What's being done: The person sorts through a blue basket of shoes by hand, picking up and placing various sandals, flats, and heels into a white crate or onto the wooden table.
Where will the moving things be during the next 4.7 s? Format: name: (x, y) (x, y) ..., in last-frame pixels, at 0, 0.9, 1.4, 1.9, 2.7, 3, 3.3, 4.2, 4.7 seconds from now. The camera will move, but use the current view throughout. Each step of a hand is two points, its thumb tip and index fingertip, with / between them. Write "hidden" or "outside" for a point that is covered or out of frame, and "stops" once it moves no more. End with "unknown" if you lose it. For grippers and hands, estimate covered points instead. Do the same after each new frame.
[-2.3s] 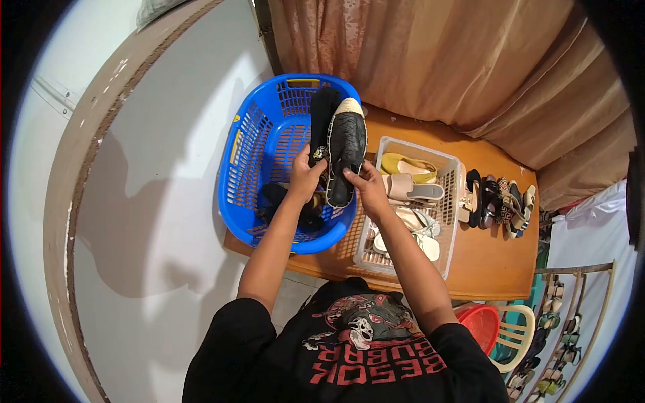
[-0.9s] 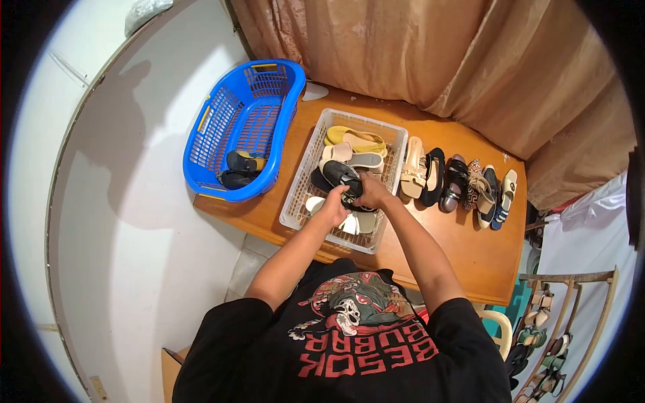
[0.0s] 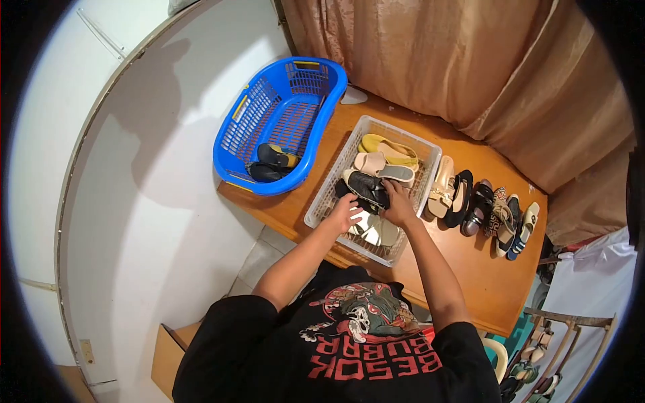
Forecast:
black espadrille with cream toe: (367, 188) (372, 189) (385, 201) stops
black slingback sandal: (269, 173) (269, 173) (269, 173) (272, 175) (262, 167) (244, 151) (243, 130) (256, 123) (250, 113)
brown slide with black strap and gold buckle: hidden (310, 117) (310, 117) (310, 117) (316, 106) (317, 117) (301, 123) (278, 122) (279, 116)
left hand: (354, 193)/(354, 196) (291, 199)/(300, 188) (247, 146)/(255, 143) (269, 170)/(269, 169) (251, 172)/(251, 167) (242, 155)/(234, 157) (242, 141)/(239, 142) (256, 134)/(256, 126) (252, 127)/(257, 124)
right hand: (383, 214)/(386, 179) (346, 177)/(345, 164) (312, 138)/(312, 129) (299, 143)/(299, 134) (302, 121)/(315, 116) (307, 138)/(313, 139) (296, 138)/(300, 136) (271, 130)/(278, 125) (279, 129)/(285, 117)

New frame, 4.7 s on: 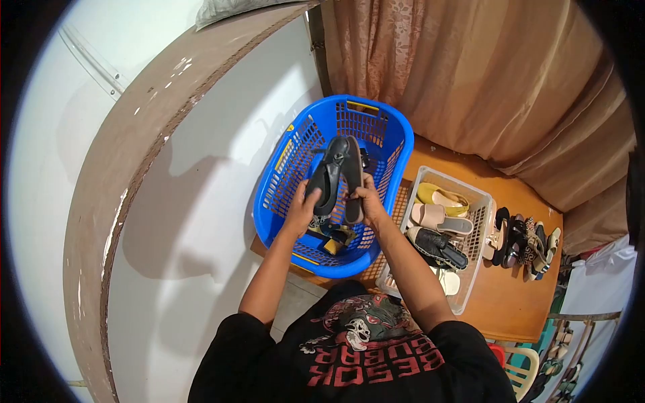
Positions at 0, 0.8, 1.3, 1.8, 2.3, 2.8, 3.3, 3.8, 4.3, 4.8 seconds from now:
black slingback sandal: (326, 179) (328, 175) (372, 195) (433, 192) (468, 212) (482, 242) (464, 236) (467, 215) (476, 210) (485, 222)
brown slide with black strap and gold buckle: (353, 179) (349, 177) (390, 183) (475, 193) (510, 203) (516, 211) (493, 209) (499, 201) (517, 203) (521, 211)
left hand: (326, 196)/(325, 188) (324, 179)/(326, 167) (369, 187)/(369, 172) (433, 207)/(422, 176) (459, 217)/(456, 199) (478, 216)/(482, 208) (464, 206)/(467, 206) (467, 204)/(468, 199) (479, 208)/(472, 196) (478, 213)/(480, 203)
right hand: (353, 195)/(356, 177) (349, 190)/(354, 177) (395, 194)/(414, 174) (482, 201)/(484, 183) (505, 205)/(517, 188) (511, 217)/(519, 198) (493, 209)/(497, 194) (499, 201)/(508, 187) (517, 200)/(532, 193) (526, 210)/(530, 209)

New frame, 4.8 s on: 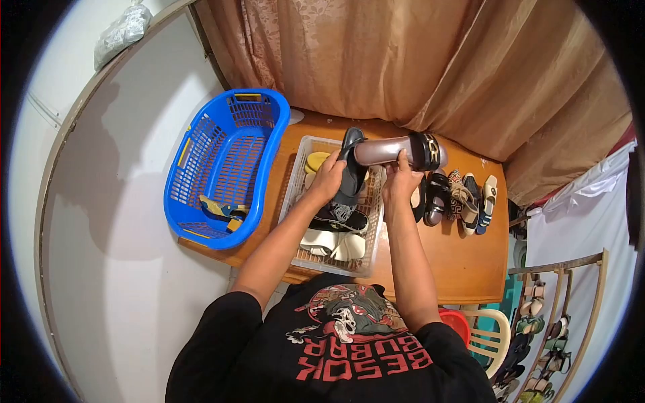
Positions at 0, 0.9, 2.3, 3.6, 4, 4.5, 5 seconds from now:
black slingback sandal: (350, 170) (340, 201) (337, 228) (346, 180) (347, 168) (343, 169) (357, 166)
brown slide with black strap and gold buckle: (400, 152) (387, 154) (363, 179) (334, 167) (333, 158) stops
left hand: (341, 163)/(347, 154) (343, 174)/(347, 181) (344, 174)/(363, 186) (346, 174)/(349, 169) (341, 155)/(349, 152) (330, 160)/(337, 170) (322, 168)/(331, 164)
right hand: (404, 149)/(414, 149) (387, 158)/(394, 142) (389, 145)/(390, 132) (360, 186)/(354, 156) (354, 173)/(347, 151) (353, 171)/(347, 160) (355, 200)/(353, 190)

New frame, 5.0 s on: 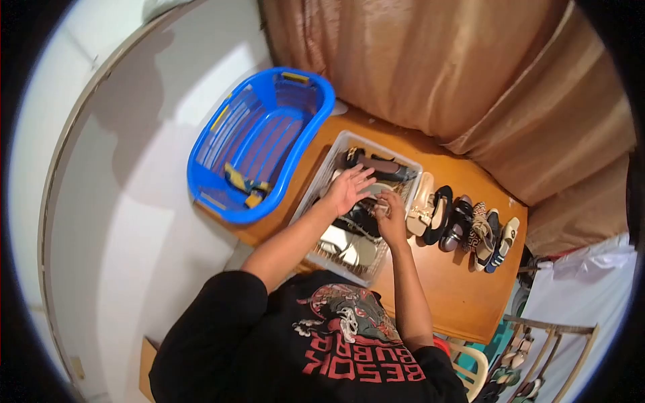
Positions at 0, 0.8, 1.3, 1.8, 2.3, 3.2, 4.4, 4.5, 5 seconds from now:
yellow and blue pointed slingback: (245, 182) (245, 182) (245, 182) (245, 178) (242, 179) (241, 142) (254, 110) (260, 113) (330, 132)
yellow slingback with tan block heel: (254, 197) (254, 197) (254, 197) (254, 197) (253, 197) (244, 160) (244, 156) (250, 159) (311, 183)
left hand: (353, 168)/(363, 166) (218, 215)/(229, 204) (208, 174)/(221, 183) (234, 153)/(242, 150) (247, 164)/(252, 166) (243, 144)/(247, 141) (254, 114)/(263, 103) (262, 118)/(270, 106) (327, 140)/(338, 131)
right hand: (378, 208)/(379, 198) (279, 220)/(273, 214) (260, 180)/(257, 172) (250, 181)/(258, 164) (258, 198)/(262, 189) (246, 173)/(259, 146) (259, 142)/(274, 126) (256, 150)/(275, 130) (316, 180)/(348, 150)

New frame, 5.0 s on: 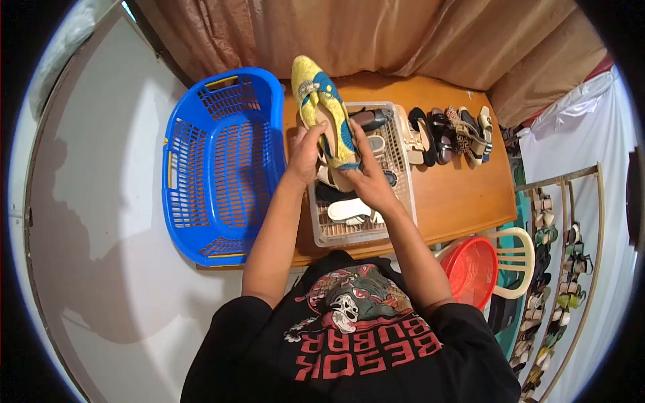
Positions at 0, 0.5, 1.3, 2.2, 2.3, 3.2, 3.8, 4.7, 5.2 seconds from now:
yellow and blue pointed slingback: (322, 113) (377, 186) (367, 217) (372, 219) (374, 218) (379, 224) (379, 224) (370, 220) (373, 212)
yellow slingback with tan block heel: (338, 173) (398, 199) (394, 226) (399, 226) (399, 226) (399, 226) (399, 226) (389, 223) (387, 222)
left hand: (322, 123)/(322, 108) (351, 181)/(332, 157) (349, 230)/(333, 209) (366, 205)/(364, 196) (372, 196)/(370, 188) (450, 237)/(448, 225) (401, 259)/(399, 251) (371, 240)/(366, 230) (379, 240)/(376, 234)
right hand: (339, 168)/(352, 122) (412, 197)/(399, 174) (401, 222)/(381, 206) (420, 205)/(415, 192) (424, 207)/(421, 200) (454, 238)/(450, 233) (433, 232)/(429, 225) (401, 236)/(393, 205) (404, 231)/(393, 199)

